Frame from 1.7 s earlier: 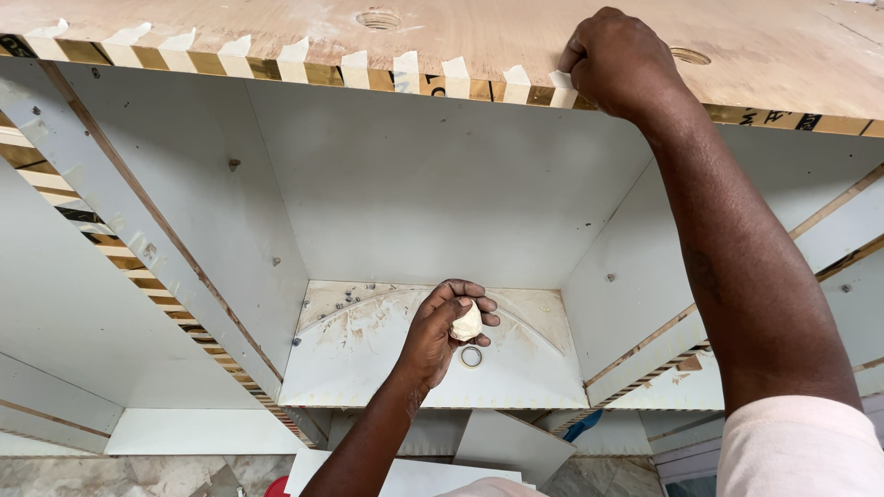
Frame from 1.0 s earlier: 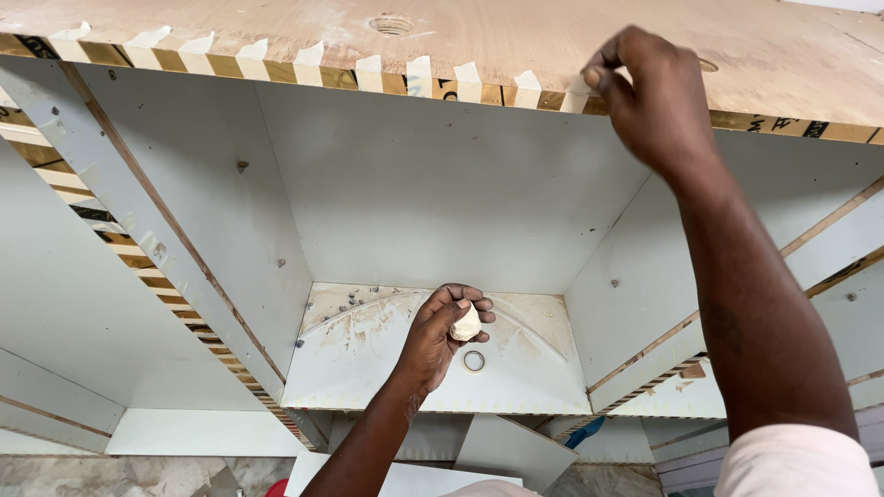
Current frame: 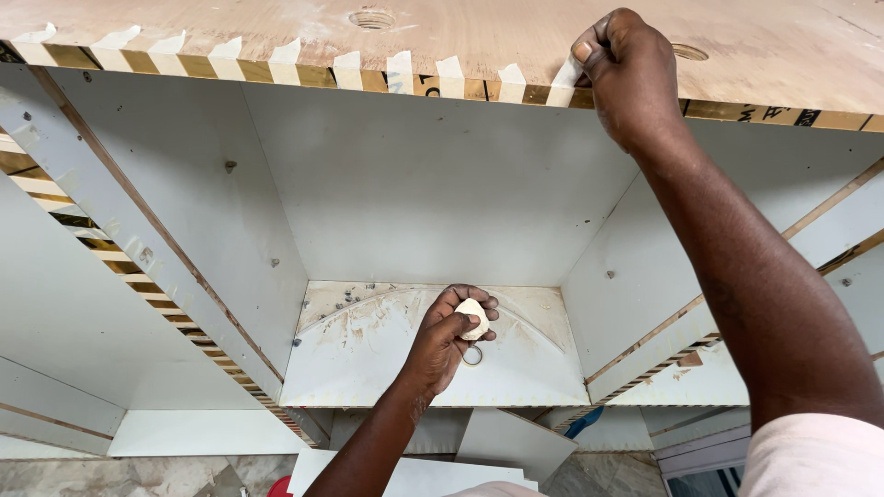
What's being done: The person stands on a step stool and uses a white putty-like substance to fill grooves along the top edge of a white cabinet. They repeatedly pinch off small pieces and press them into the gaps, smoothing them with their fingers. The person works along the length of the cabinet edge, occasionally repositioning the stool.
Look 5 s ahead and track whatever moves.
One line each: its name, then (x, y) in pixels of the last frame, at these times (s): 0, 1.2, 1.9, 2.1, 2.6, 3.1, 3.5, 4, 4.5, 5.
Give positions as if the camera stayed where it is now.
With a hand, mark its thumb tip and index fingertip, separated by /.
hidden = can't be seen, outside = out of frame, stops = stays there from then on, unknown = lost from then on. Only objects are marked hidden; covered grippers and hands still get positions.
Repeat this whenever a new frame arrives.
crumpled masking tape ball: (472, 318) hidden hidden hidden (500, 35) (510, 27) (509, 27) (543, 33) (478, 12) (485, 18)
masking tape strip: (564, 83) (556, 90) (510, 122) (496, 132) (460, 157) (552, 24) (532, 18) hidden hidden hidden
left hand: (472, 319)/(481, 297) (527, 46)/(532, 22) (536, 50)/(533, 29) (542, 52)/(526, 48) outside/(523, 12) (543, 50)/(539, 3) (506, 33)/(514, 24) (549, 32)/(555, 4) (509, 4)/outside (517, 17)/(498, 16)
right hand: (581, 42)/(587, 56) (573, 72)/(581, 77) (545, 147)/(540, 123) (533, 152)/(528, 131) (487, 163)/(483, 156) (554, 18)/(557, 24) (538, 11)/(533, 10) (626, 36)/(617, 34) (504, 120)/(508, 96) (495, 117)/(494, 100)

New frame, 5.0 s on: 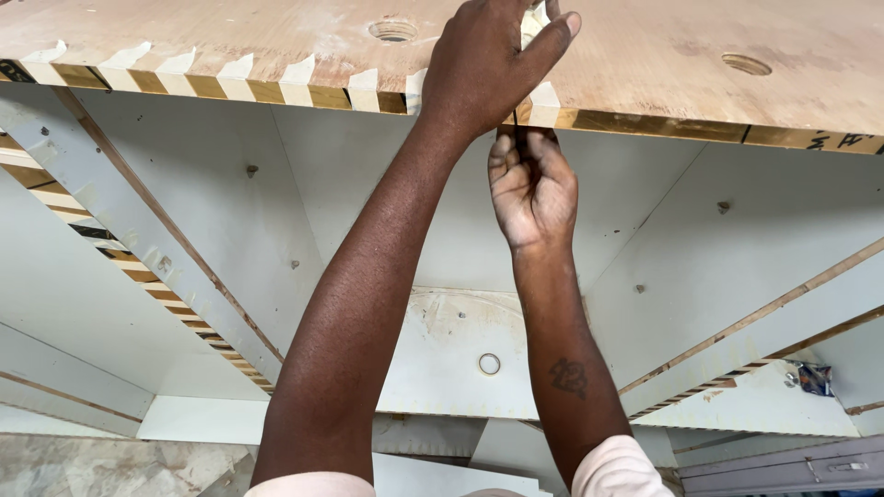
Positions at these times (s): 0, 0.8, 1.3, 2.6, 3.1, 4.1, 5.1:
crumpled masking tape ball: (533, 25) (541, 26) (540, 23) (550, 25) (545, 28) (561, 41) (568, 48)
masking tape strip: (544, 104) (547, 104) (547, 101) (549, 114) (549, 114) (595, 29) hidden
left hand: (573, 25)/(549, 22) (581, 25)/(555, 11) (577, 25)/(555, 1) (583, 28)/(561, 6) (581, 30)/(558, 7) (558, 8)/(553, 40) (568, 24)/(562, 37)
right hand: (535, 134)/(535, 114) (535, 132)/(530, 118) (532, 131)/(528, 114) (545, 148)/(586, 140) (537, 147)/(563, 140) (621, 2)/(615, 11) (551, 58)/(578, 30)

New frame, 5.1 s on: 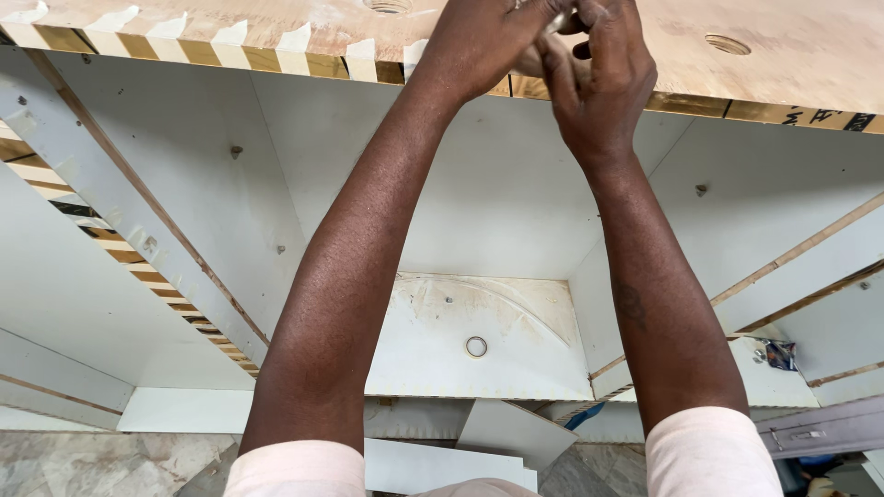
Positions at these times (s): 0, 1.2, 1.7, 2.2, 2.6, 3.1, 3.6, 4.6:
crumpled masking tape ball: (555, 21) hidden hidden outside outside outside outside outside
masking tape strip: hidden (478, 60) (482, 66) (484, 63) (475, 63) (480, 62) (476, 61) outside
left hand: outside/(550, 11) outside outside outside outside outside outside outside
right hand: (540, 29)/(565, 1) (481, 87)/(478, 76) (484, 90)/(480, 81) (488, 88)/(474, 84) (470, 136)/(497, 125) (475, 85)/(478, 83) (482, 78)/(494, 98) outside

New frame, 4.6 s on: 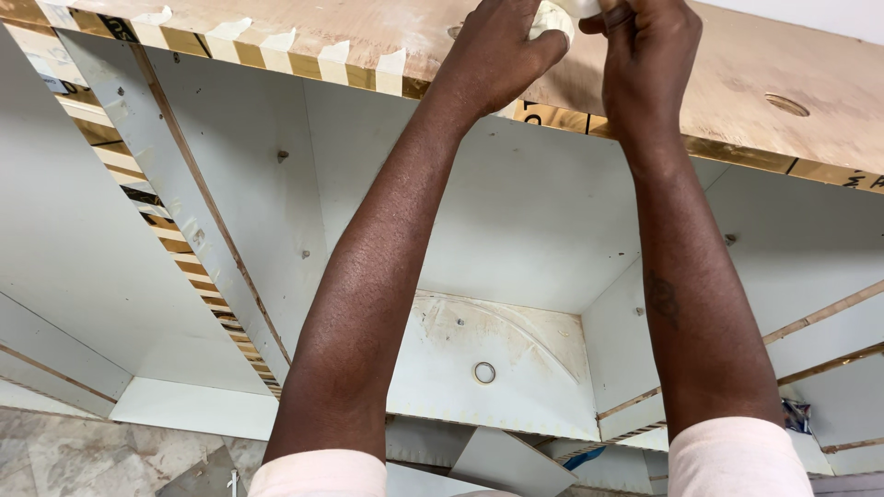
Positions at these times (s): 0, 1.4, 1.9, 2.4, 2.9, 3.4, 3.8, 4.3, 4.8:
crumpled masking tape ball: (551, 22) hidden hidden hidden hidden hidden hidden hidden (492, 31)
masking tape strip: (512, 109) (512, 109) (512, 109) (497, 94) (499, 95) (493, 98) (508, 101) (523, 60) hidden
left hand: (554, 42)/(550, 4) (472, 0)/(455, 11) (485, 9)/(462, 19) (485, 11)/(462, 29) (487, 15)/(463, 31) (491, 13)/(463, 29) (497, 12)/(468, 32) (500, 10)/(477, 30) (517, 71)/(485, 42)
right hand: outside/(595, 4) (525, 86)/(537, 83) (510, 123)/(502, 111) (506, 121)/(498, 111) (504, 123)/(492, 120) (464, 155)/(476, 148) (523, 105)/(525, 99) (549, 17)/(551, 30) outside/(538, 11)

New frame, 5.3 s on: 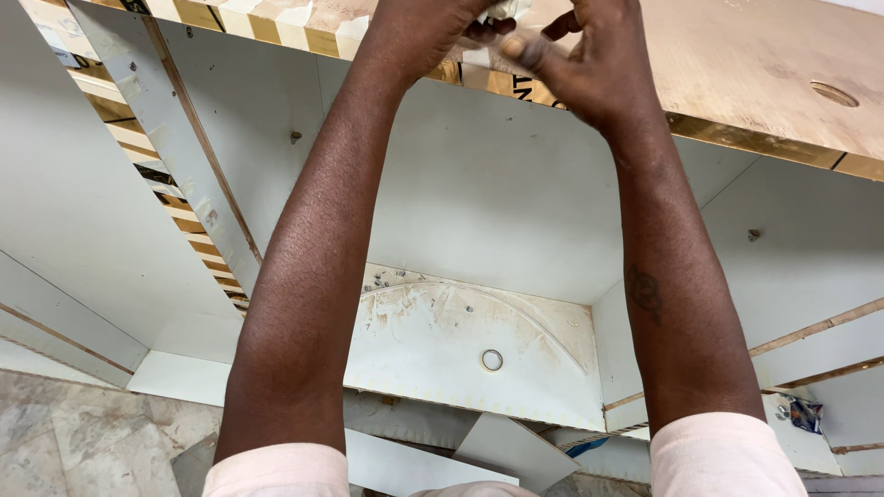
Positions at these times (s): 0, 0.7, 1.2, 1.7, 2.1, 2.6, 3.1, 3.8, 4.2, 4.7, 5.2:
crumpled masking tape ball: (500, 10) hidden hidden hidden hidden hidden hidden hidden hidden hidden outside
masking tape strip: (475, 70) (475, 70) (475, 70) (472, 68) (465, 65) (442, 79) (459, 79) (451, 68) (453, 70) (454, 90) (459, 88)
left hand: outside outside outside/(440, 1) outside/(443, 0) outside/(454, 5) outside/(462, 16) outside/(466, 22) outside/(468, 20) (485, 0)/(468, 22) outside/(461, 23) outside/(460, 15)
right hand: (517, 42)/outside outside/(530, 3) (500, 37)/(493, 42) (487, 40)/(495, 33) (493, 27)/(502, 41) (445, 119)/(475, 38) (475, 61)/(494, 49) (480, 63)/(500, 79) (480, 64)/(503, 82) (489, 77)/(496, 89) (484, 79)/(495, 93)

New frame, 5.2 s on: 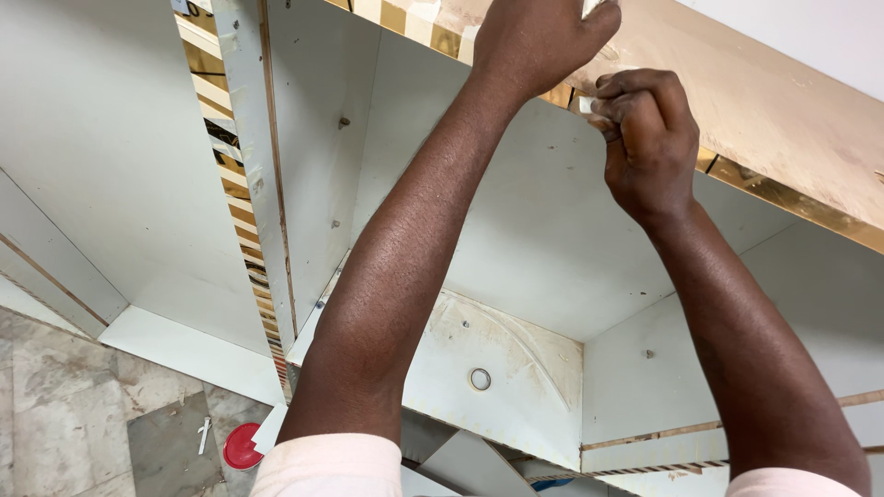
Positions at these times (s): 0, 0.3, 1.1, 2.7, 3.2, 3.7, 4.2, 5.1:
crumpled masking tape ball: (591, 7) outside hidden hidden hidden hidden (548, 56) (537, 56)
masking tape strip: (587, 106) (577, 122) (545, 130) hidden hidden (562, 117) (579, 117) (472, 198)
left hand: (604, 10)/(576, 27) (601, 8)/(572, 17) outside/(545, 29) (558, 12)/(533, 23) unknown
right hand: (599, 99)/(611, 116) (579, 118)/(605, 133) (534, 153)/(540, 151) (555, 136)/(551, 87) (568, 141)/(559, 88) (535, 186)/(572, 139) (561, 146)/(568, 140) (496, 226)/(502, 218)

